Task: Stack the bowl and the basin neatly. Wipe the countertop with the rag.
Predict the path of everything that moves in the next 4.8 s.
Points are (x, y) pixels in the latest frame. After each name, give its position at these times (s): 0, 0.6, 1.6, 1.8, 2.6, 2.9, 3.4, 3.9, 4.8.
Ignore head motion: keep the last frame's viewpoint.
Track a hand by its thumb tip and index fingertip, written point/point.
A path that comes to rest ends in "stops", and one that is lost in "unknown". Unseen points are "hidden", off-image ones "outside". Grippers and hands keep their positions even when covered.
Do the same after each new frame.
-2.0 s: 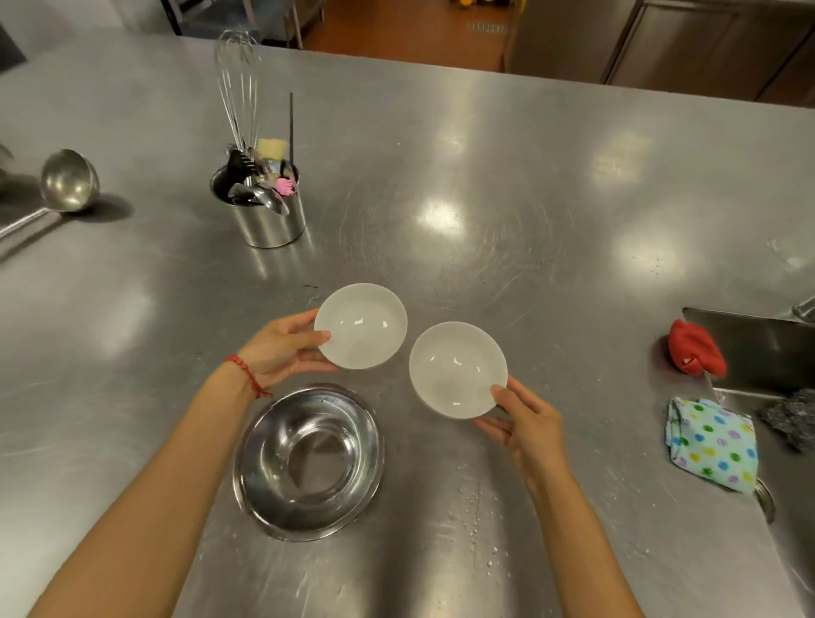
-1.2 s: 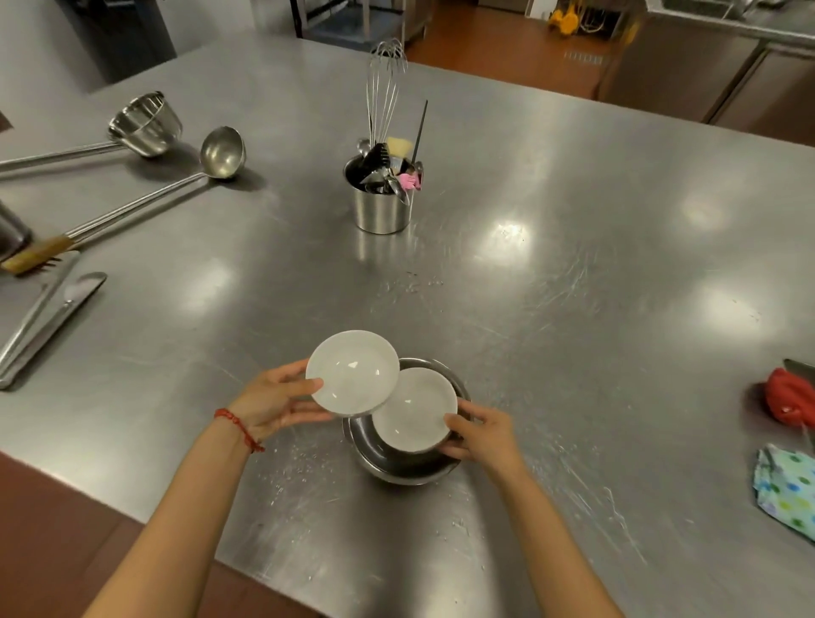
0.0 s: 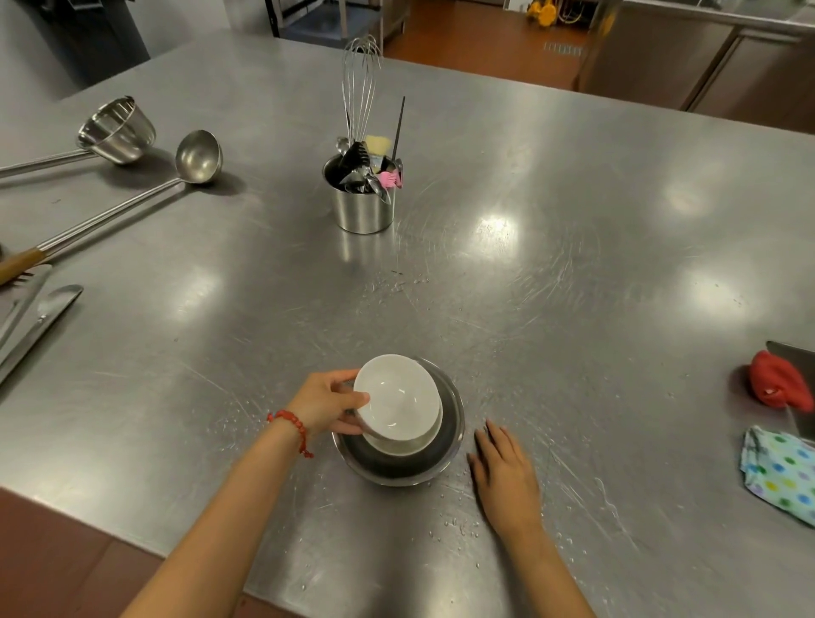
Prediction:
white ceramic bowl: (397, 396) (403, 404) (501, 358) (525, 341) (540, 324) stops
white ceramic bowl: (407, 441) (407, 441) (498, 398) (522, 375) (533, 356) stops
stainless steel basin: (399, 431) (399, 431) (495, 379) (518, 361) (529, 343) stops
polka-dot rag: (779, 473) (779, 473) (779, 473) (779, 473) (795, 475) (773, 474) (749, 467) (564, 507) (564, 490)
left hand: (369, 398)/(368, 372) (335, 397)/(331, 384) (436, 357)/(435, 356) (465, 341)/(462, 340) (485, 383)/(479, 375) (539, 423)/(513, 424) (559, 436)/(521, 441) (512, 474)/(481, 479) (487, 484)/(483, 448)
right hand: (470, 448)/(479, 421) (470, 426)/(476, 411) (549, 383)/(553, 401) (569, 368)/(574, 378) (767, 439)/(771, 434) (803, 463)/outside (770, 452)/(798, 464) (584, 496)/(604, 489) (540, 487)/(539, 466)

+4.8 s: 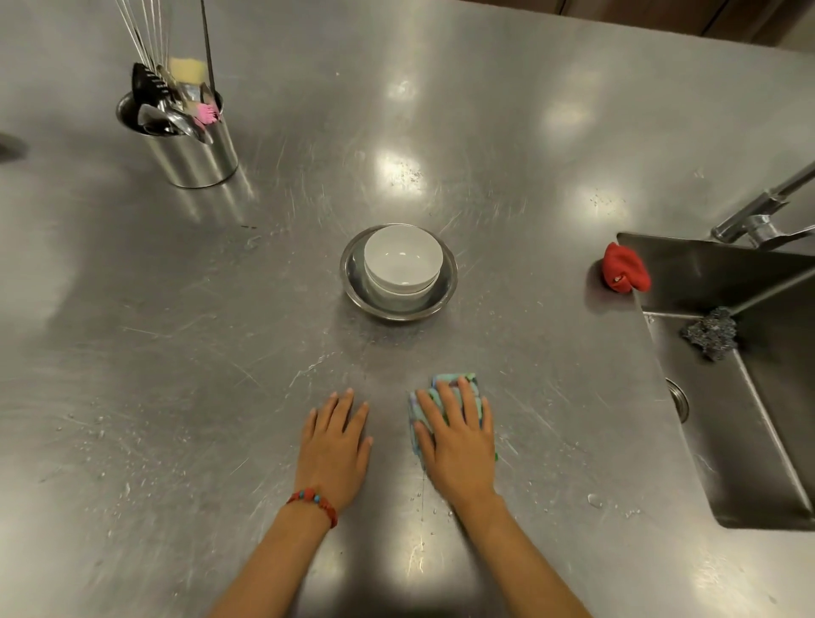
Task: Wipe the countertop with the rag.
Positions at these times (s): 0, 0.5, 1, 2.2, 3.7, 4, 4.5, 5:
polka-dot rag: (450, 414) (499, 307) (510, 284) (565, 345) (534, 517) (663, 495) (667, 509) (598, 478)
left hand: (369, 430)/(363, 395) (413, 384)/(406, 350) (437, 401)/(430, 378) (431, 417)/(429, 381) (435, 485)/(430, 455) (442, 483)/(432, 453) (447, 482)/(431, 460) (440, 485)/(428, 462)
right hand: (421, 419)/(422, 399) (474, 301)/(479, 287) (484, 290)/(484, 276) (538, 345)/(539, 328) (499, 515)/(497, 484) (639, 476)/(643, 457) (636, 486)/(634, 465) (562, 464)/(560, 444)

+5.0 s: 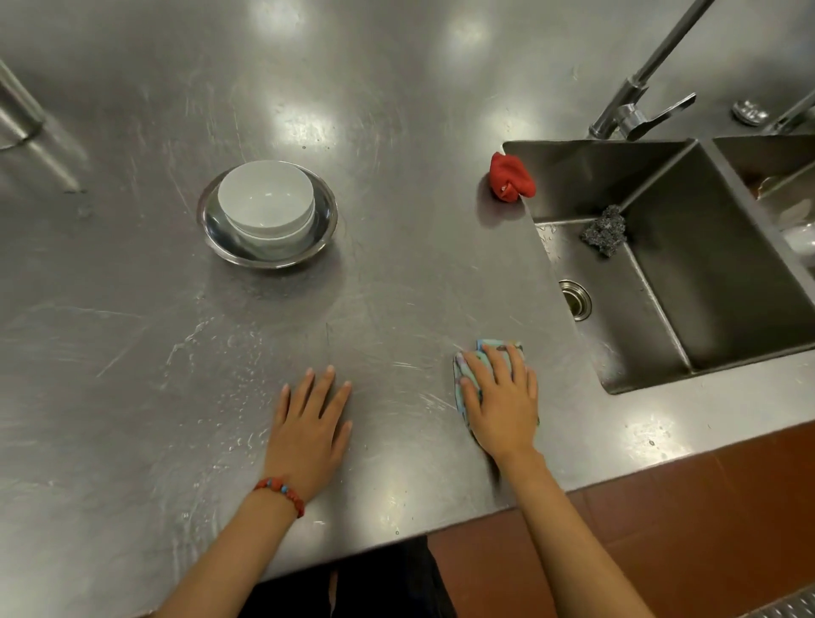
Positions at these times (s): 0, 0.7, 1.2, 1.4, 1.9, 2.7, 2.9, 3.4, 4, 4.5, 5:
polka-dot rag: (490, 378) (389, 443) (337, 484) (322, 394) (283, 435) (240, 346) (229, 301) (192, 297) (202, 402) (82, 451) (9, 440)
left hand: (347, 424)/(339, 406) (267, 459)/(262, 462) (203, 506)/(205, 505) (201, 530)/(202, 503) (204, 540)/(194, 494) (145, 484)/(162, 490) (143, 483)/(161, 489) (56, 512)/(82, 520) (52, 550)/(61, 523) outside outside
right hand: (466, 375)/(466, 358) (359, 454)/(357, 427) (302, 499)/(302, 467) (289, 401)/(294, 378) (249, 451)/(252, 424) (214, 365)/(211, 344) (198, 314)/(197, 294) (158, 311)/(158, 292) (170, 425)/(177, 399) (46, 479)/(42, 453) outside

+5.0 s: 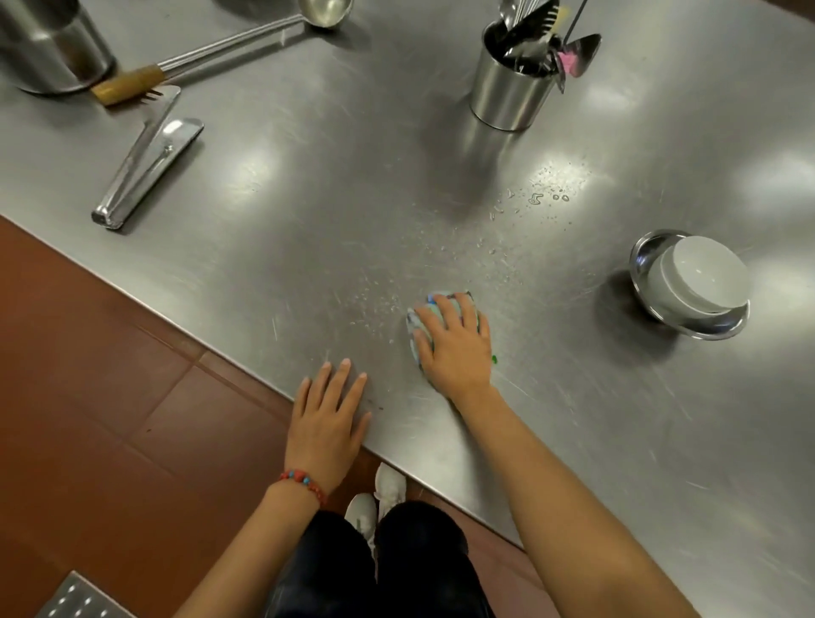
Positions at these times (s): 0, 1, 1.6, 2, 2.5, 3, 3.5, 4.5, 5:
polka-dot rag: (446, 326) (376, 345) (345, 311) (409, 247) (434, 215) (467, 224) (524, 218) (527, 207) (452, 320)
left hand: (366, 416)/(357, 395) (307, 351)/(299, 336) (268, 309)/(271, 294) (320, 262)/(321, 249) (357, 249)/(354, 238) (370, 239)/(363, 231) (406, 230)/(403, 221) (406, 230)/(403, 219) (400, 249)/(399, 245)
right hand: (417, 331)/(418, 314) (339, 349)/(343, 328) (307, 307)/(311, 293) (376, 239)/(383, 225) (407, 209)/(412, 199) (442, 218)/(444, 203) (500, 205)/(504, 194) (507, 191)/(512, 181) (425, 308)/(430, 295)

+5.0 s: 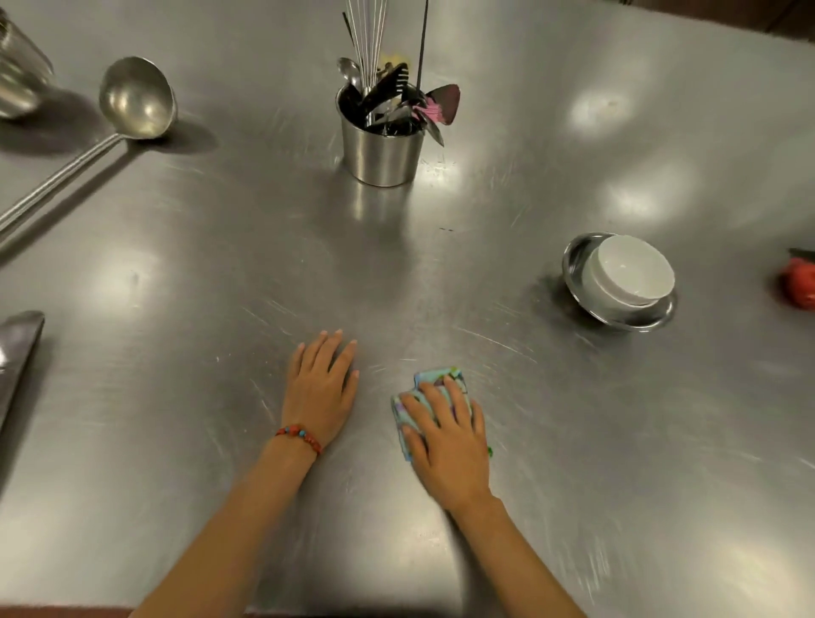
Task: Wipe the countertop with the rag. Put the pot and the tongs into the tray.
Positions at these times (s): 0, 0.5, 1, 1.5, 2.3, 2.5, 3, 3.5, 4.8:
polka-dot rag: (434, 410) (430, 436) (574, 538) outside outside outside outside outside hidden
left hand: (354, 371)/(348, 358) (356, 466)/(347, 469) (514, 535)/(489, 507) outside/(768, 546) outside/(772, 422) (810, 443)/(762, 426) (805, 477)/(747, 457) outside outside
right hand: (408, 423)/(403, 401) (433, 419)/(446, 433) (611, 540)/(610, 542) outside outside outside outside (649, 590)/(624, 541) outside/(4, 455)

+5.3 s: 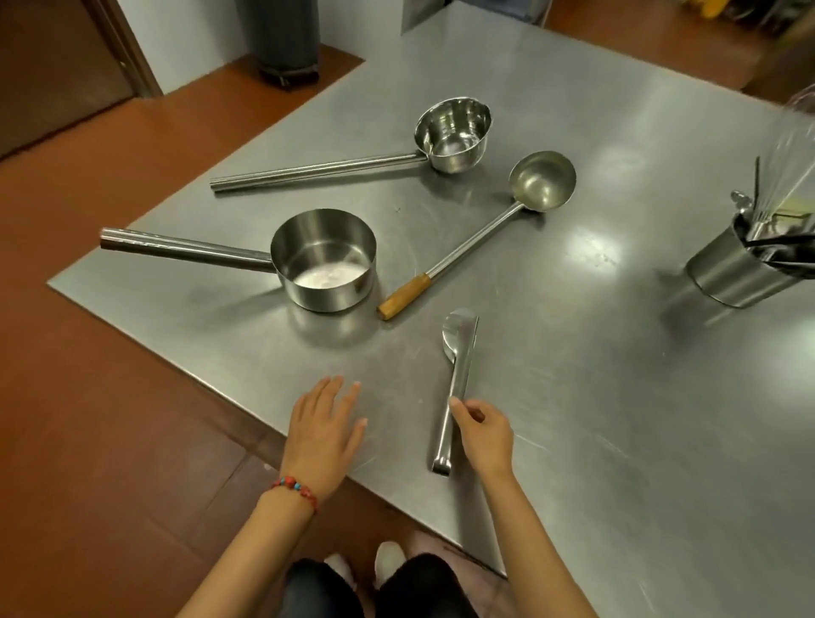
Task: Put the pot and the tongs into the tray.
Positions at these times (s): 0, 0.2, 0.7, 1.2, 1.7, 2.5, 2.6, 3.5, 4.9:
steel tongs: (455, 389) (453, 386) (439, 358) (384, 325) (339, 327) (329, 349) (321, 347) outside outside
steel pot with long handle: (325, 260) (325, 260) (325, 260) (325, 260) (332, 265) (311, 245) (302, 244) outside outside
left hand: (366, 410)/(350, 402) (366, 393)/(351, 392) (342, 360)/(326, 361) (237, 296)/(244, 284) (176, 233)/(187, 228) (221, 309)/(223, 321) (218, 316)/(218, 329) outside outside
right hand: (451, 398)/(451, 415) (449, 396)/(452, 415) (435, 356)/(428, 364) (371, 325)/(362, 330) (323, 325)/(310, 330) (315, 349)/(299, 353) (307, 344)/(293, 351) outside outside

